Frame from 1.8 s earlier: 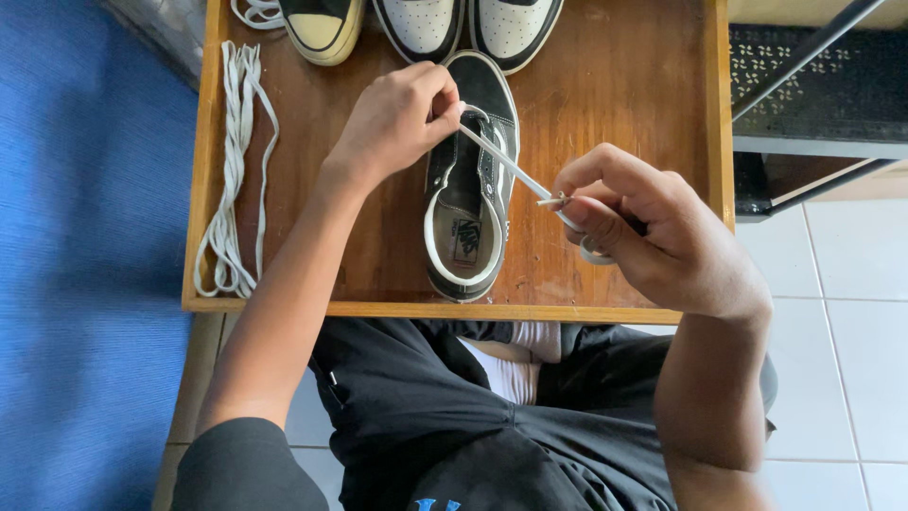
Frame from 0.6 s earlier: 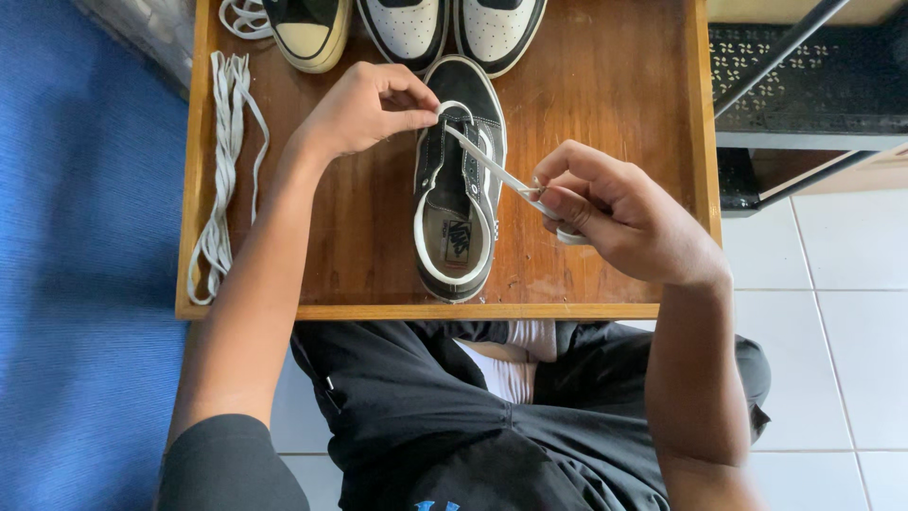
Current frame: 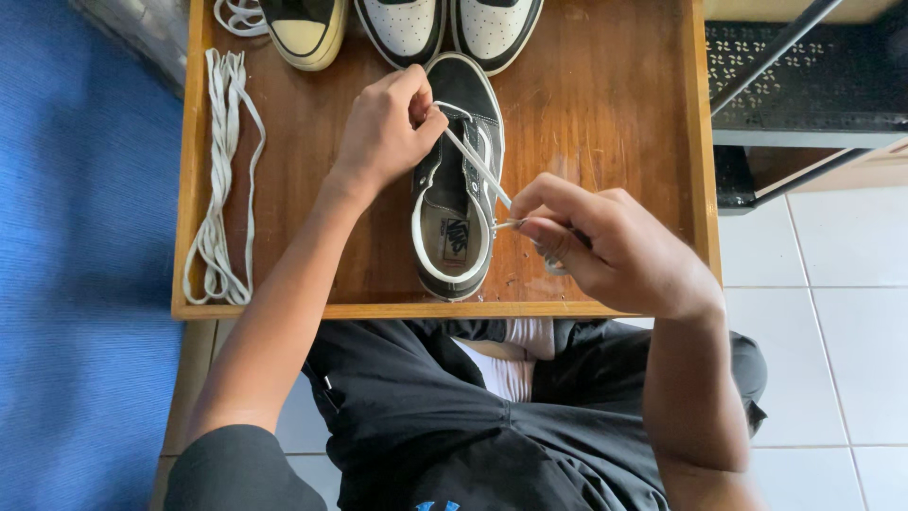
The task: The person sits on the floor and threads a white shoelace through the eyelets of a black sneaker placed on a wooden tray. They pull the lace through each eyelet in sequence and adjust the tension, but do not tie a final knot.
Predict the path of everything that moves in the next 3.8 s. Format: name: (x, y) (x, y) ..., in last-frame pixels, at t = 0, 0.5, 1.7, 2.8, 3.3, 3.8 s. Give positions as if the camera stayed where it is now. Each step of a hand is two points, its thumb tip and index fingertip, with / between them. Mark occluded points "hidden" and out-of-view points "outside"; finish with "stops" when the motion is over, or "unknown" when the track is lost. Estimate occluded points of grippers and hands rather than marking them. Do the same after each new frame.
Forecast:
white shoelace: (494, 185) (470, 206) (476, 218) (473, 219) (488, 176) (495, 166)
left hand: (438, 107)/(422, 108) (440, 119)/(427, 119) (434, 119)/(455, 115) (441, 233)/(429, 123) (421, 189)/(415, 142) (421, 189)/(420, 149)
right hand: (523, 232)/(521, 223) (471, 279)/(469, 260) (482, 303)/(482, 286) (483, 296)/(485, 281) (513, 192)/(516, 191) (527, 172)/(524, 163)

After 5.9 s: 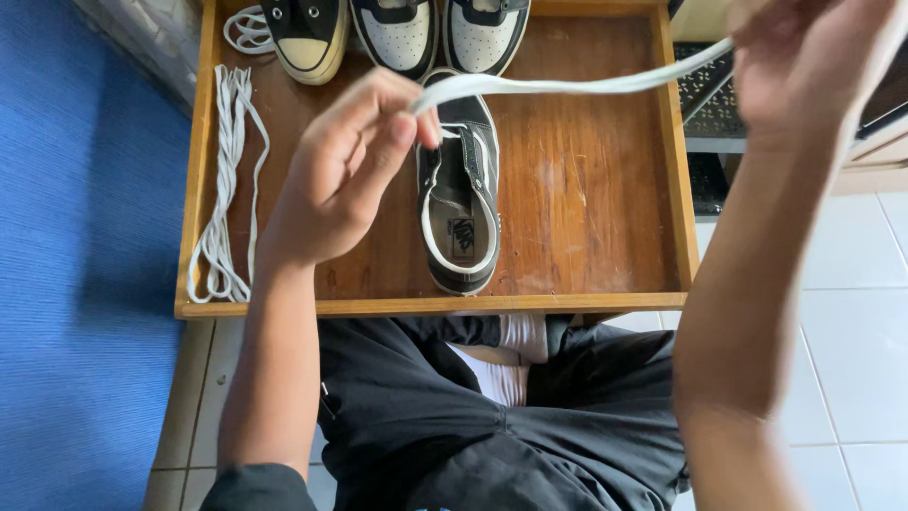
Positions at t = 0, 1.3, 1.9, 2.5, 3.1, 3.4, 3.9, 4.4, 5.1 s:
white shoelace: (525, 87) (483, 149) (514, 101) (476, 131) (457, 169) (428, 132) (358, 84) (447, 120) (473, 142)
left hand: (415, 124)/(429, 146) (467, 142)/(470, 123) (466, 97)/(465, 99) (440, 86)/(463, 86) (433, 80)/(445, 111) (376, 46)/(403, 91) (142, 78)/(270, 80) (363, 201)/(338, 187) (459, 134)/(439, 144)

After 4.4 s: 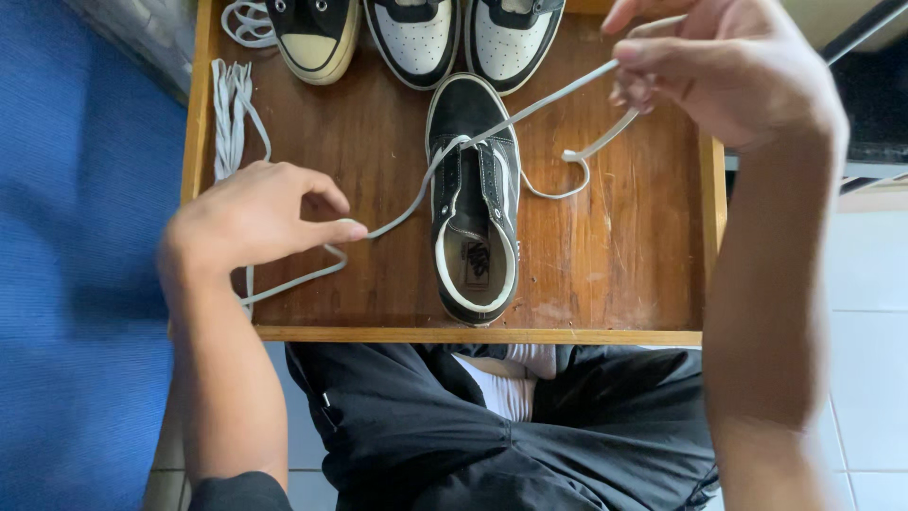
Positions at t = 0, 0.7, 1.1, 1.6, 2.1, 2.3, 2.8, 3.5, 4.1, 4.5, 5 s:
black low-top sneaker: (472, 200) (472, 200) (472, 200) (472, 200) (483, 195) (489, 193) stops
white shoelace: (461, 143) (487, 158) (479, 152) (481, 149) (510, 131) (530, 120) (538, 100) (471, 132) (510, 110) (509, 98) (493, 126)
left hand: (364, 226)/(337, 206) (472, 149)/(449, 156) (474, 146)/(453, 163) (454, 156)/(436, 168) (527, 143)/(521, 119) (526, 126)/(522, 114) (523, 107)/(522, 81) (493, 74)/(491, 64) (511, 109)/(520, 92) (515, 109)/(523, 91) (503, 84)/(504, 70)
right hand: (640, 54)/(633, 45) (586, 166)/(587, 137) (487, 167)/(505, 164) (515, 150)/(524, 167) (542, 119)/(536, 145) (553, 118)/(543, 141) (559, 111)/(548, 128) (552, 106)/(537, 130) (544, 112)/(531, 136) (544, 107)/(532, 134) (537, 114)/(527, 142)

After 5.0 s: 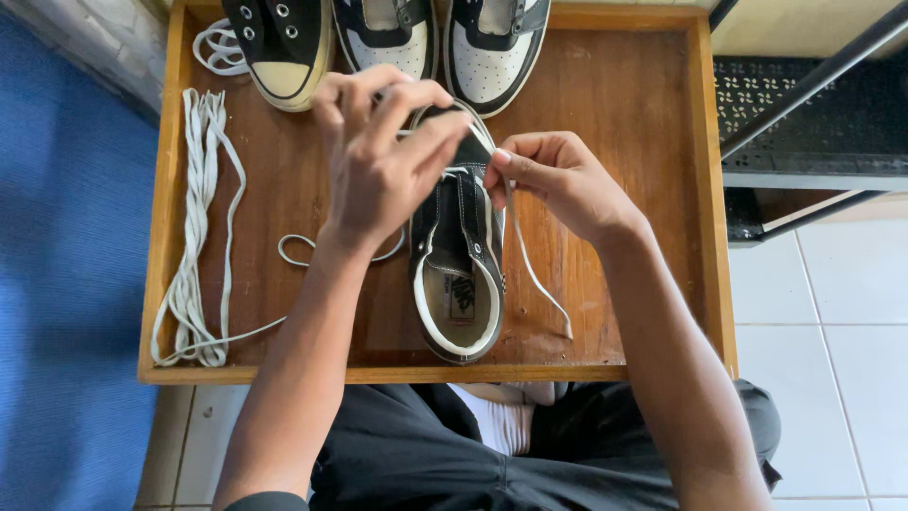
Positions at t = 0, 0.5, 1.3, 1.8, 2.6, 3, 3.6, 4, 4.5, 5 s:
white shoelace: (457, 168) (428, 172) (431, 167) (458, 167) (457, 168) (422, 183) (418, 192) (416, 190) (436, 181) (413, 194)
left hand: (465, 125)/(464, 113) (431, 103)/(431, 95) (441, 172)/(426, 166) (453, 202)/(448, 192) (456, 192)/(451, 180) (383, 191)/(369, 194) (411, 208)/(393, 191) (370, 194)/(370, 194) (429, 181)/(414, 202) (359, 214)/(355, 230)
right hand: (501, 155)/(493, 182) (498, 161)/(490, 186) (497, 157)/(497, 159) (484, 167)/(483, 168) (479, 175)/(480, 173) (487, 165)/(486, 167) (526, 132)/(523, 134) (528, 131)/(526, 132) (523, 135)/(523, 136) (520, 135)/(519, 138)

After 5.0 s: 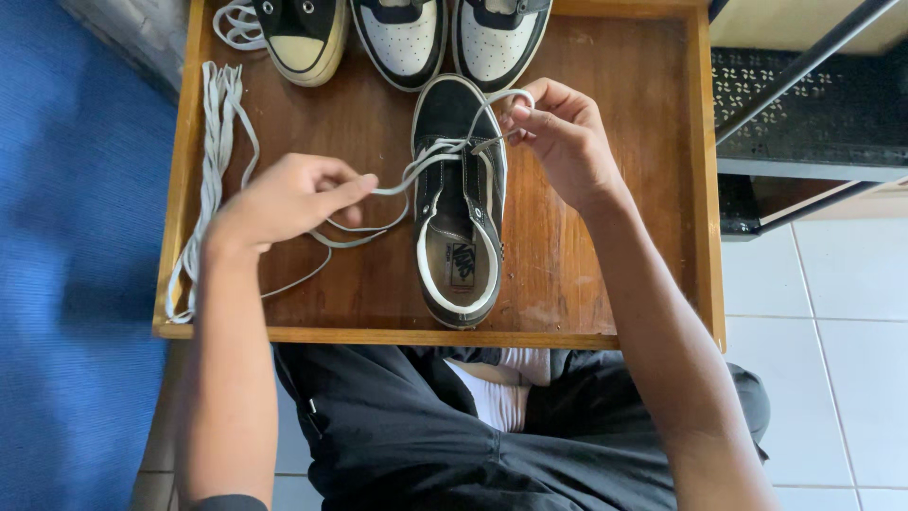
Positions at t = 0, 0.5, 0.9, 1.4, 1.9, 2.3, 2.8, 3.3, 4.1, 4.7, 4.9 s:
white shoelace: (418, 166) (448, 150) (449, 151) (441, 149) (449, 148) (435, 156) (409, 154) (446, 146) (442, 143) (441, 153) (432, 159)
left hand: (366, 185)/(361, 202) (446, 166)/(430, 149) (438, 164)/(427, 155) (417, 150)/(407, 144) (439, 140)/(420, 164) (417, 154)/(396, 182) (381, 146)/(364, 168) (456, 155)/(424, 173) (451, 151)/(421, 170) (435, 153)/(413, 172) (418, 158)/(400, 176)
right hand: (522, 109)/(522, 113) (516, 114)/(517, 116) (519, 114)/(519, 114) (504, 122)/(505, 122) (495, 125)/(499, 125) (492, 135)/(494, 129) (488, 138)/(493, 136) (479, 143)/(484, 140) (473, 150)/(479, 146) (469, 159)/(476, 150) (470, 164)/(475, 150)

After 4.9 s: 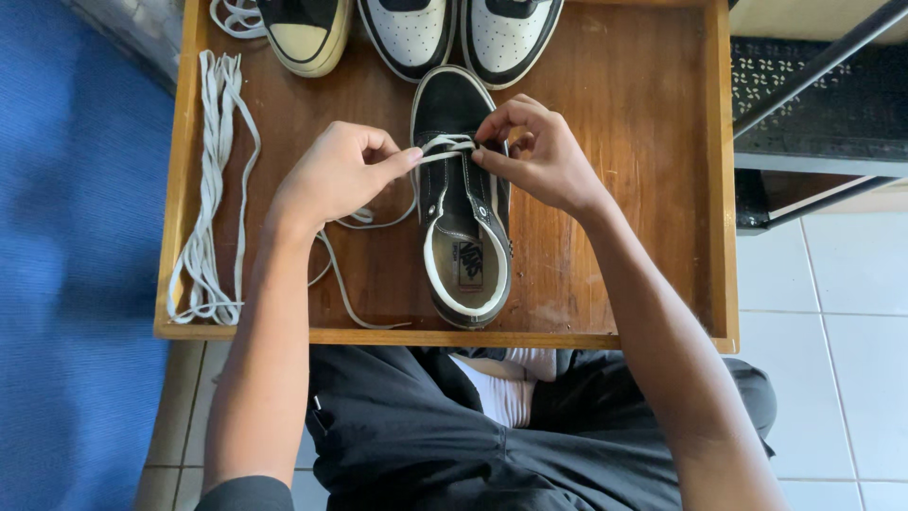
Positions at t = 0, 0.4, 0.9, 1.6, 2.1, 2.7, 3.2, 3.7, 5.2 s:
white shoelace: (436, 153) (438, 154) (440, 153) (442, 151) (444, 159) (431, 169) (424, 176) (426, 178) (409, 195)
left hand: (421, 152)/(402, 171) (429, 155)/(413, 177) (433, 152)/(417, 165) (427, 144)/(423, 164) (450, 151)/(436, 144) (433, 157)/(424, 158) stops
right hand: (476, 159)/(482, 144) (479, 160)/(482, 143) (495, 118)/(504, 120) (499, 116)/(509, 119) (497, 116)/(508, 118) (492, 123)/(503, 108) (453, 164)/(454, 156) (468, 142)/(474, 143) (432, 181)/(430, 177)

